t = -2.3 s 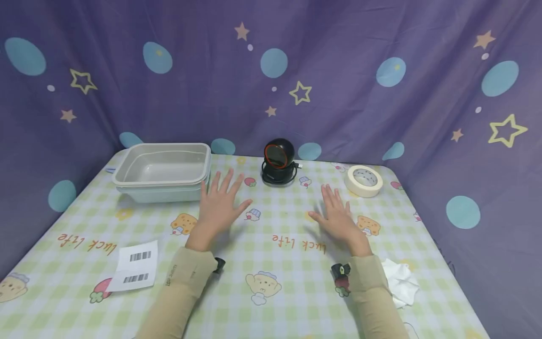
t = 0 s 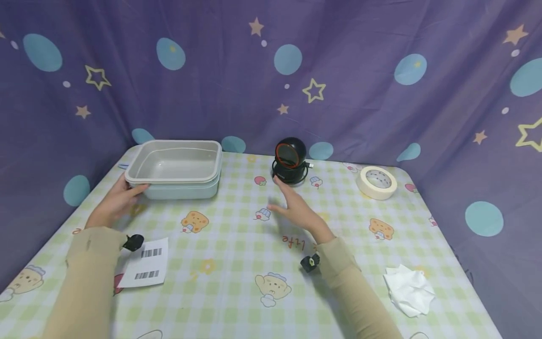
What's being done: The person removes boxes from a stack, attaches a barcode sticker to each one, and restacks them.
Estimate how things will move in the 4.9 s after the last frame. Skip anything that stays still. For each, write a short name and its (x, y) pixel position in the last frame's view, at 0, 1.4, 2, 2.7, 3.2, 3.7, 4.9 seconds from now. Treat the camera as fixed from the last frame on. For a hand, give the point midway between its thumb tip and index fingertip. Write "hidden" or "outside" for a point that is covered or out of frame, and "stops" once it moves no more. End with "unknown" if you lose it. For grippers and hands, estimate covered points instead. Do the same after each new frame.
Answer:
light grey plastic box: (174, 165) (216, 181) (233, 189) (242, 194) (242, 193) (242, 189) (265, 174)
light blue plastic box: (176, 191) (217, 210) (235, 220) (242, 225) (242, 226) (242, 226) (240, 214)
left hand: (139, 174) (178, 192) (194, 201) (202, 206) stops

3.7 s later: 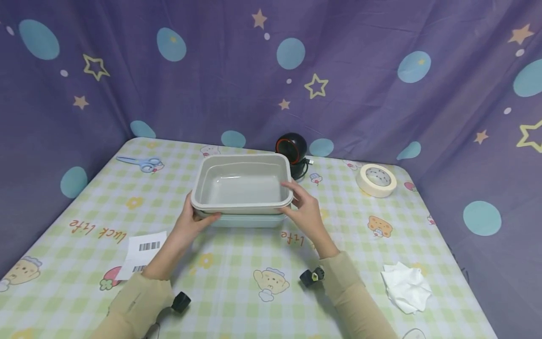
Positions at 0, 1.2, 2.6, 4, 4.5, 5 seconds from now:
light grey plastic box: (242, 185) (266, 170) (343, 192) (334, 200) stops
light blue plastic box: (241, 221) (240, 209) (242, 197) (244, 195) stops
right hand: (273, 195) (300, 185) (370, 209) (364, 217) (361, 214) (362, 210)

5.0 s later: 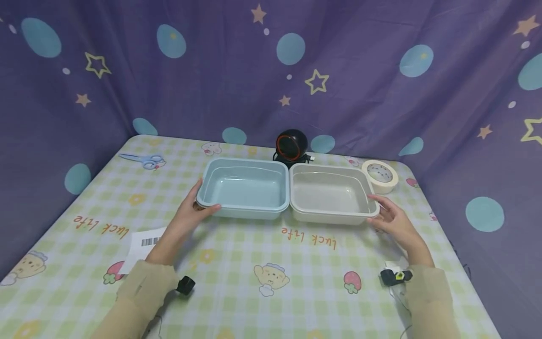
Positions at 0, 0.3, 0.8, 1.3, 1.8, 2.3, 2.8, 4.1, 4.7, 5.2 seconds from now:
barcode sticker backing sheet: (141, 249) (141, 249) (141, 249) (145, 256) (162, 246) (219, 218) (266, 205) (303, 192) (299, 196) (305, 195)
white barcode sticker: (149, 241) (149, 241) (149, 241) (147, 245) (156, 233) (215, 204) (262, 193) (303, 177) (308, 180) (310, 180)
left hand: (202, 190) (174, 189) (148, 215) (131, 238) (139, 237) (197, 204) (242, 193) (278, 198) (282, 202) (287, 204)
right hand: (363, 207) (370, 202) (380, 198) (383, 201) (374, 203) (350, 198) (317, 192) (307, 184) (290, 195) (289, 198)

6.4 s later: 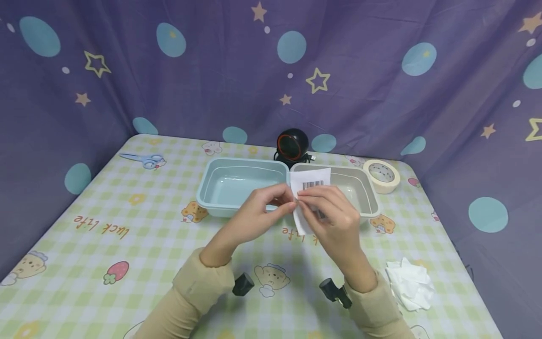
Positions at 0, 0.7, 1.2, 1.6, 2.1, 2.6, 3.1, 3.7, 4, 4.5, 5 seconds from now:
white barcode sticker: (313, 183) (314, 185) (312, 187) (315, 184) (319, 182) (325, 177) (330, 175) (334, 172) (336, 171) (341, 169) (344, 167)
left hand: (289, 207) (289, 207) (289, 207) (289, 206) (287, 206) (286, 206) (286, 205) (285, 205) (284, 204) (282, 202) (280, 200)
right hand: (293, 199) (306, 191) (316, 187) (322, 184) (329, 181) (337, 179) (341, 178) (347, 177) (350, 176) (354, 175) (358, 174)

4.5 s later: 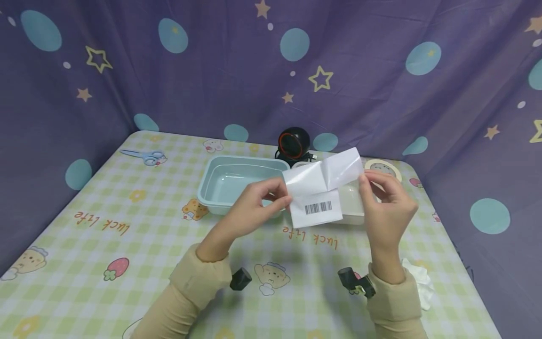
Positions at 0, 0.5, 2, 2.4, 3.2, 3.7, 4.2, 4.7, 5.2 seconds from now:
barcode sticker backing sheet: (313, 195) (311, 192) (299, 187) (296, 187) (296, 192) (266, 207) (226, 223) (198, 234) (176, 235)
white barcode sticker: (343, 169) (347, 167) (379, 161) (370, 163) (361, 165) (352, 167) (347, 168) stops
left hand: (284, 201) (281, 199) (266, 191) (264, 190) (264, 192) (234, 206) (200, 223) (172, 233) (151, 234)
right hand: (357, 175) (360, 174) (388, 169) (380, 169) (370, 171) (360, 174) (356, 175) stops

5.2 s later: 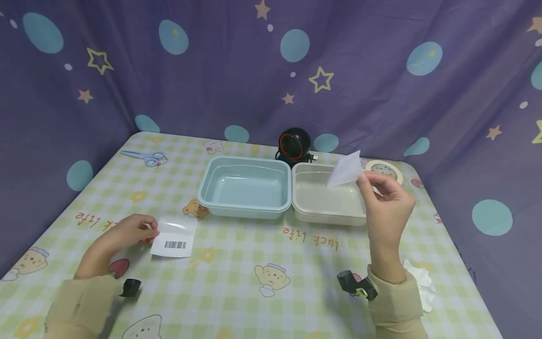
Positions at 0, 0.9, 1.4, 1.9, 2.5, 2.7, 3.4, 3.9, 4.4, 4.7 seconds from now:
white barcode sticker: (346, 169) (342, 170) (331, 174) (311, 182) (296, 192) (294, 195) (298, 186) (297, 187) (285, 191) (274, 196)
left hand: (151, 235) (153, 223) (227, 196) (276, 195) (288, 191) (287, 192) (276, 188) (272, 189) (260, 192) (249, 199)
right hand: (355, 177) (350, 177) (338, 180) (317, 189) (296, 198) (292, 201) (295, 196) (306, 186) (298, 190) (284, 197)

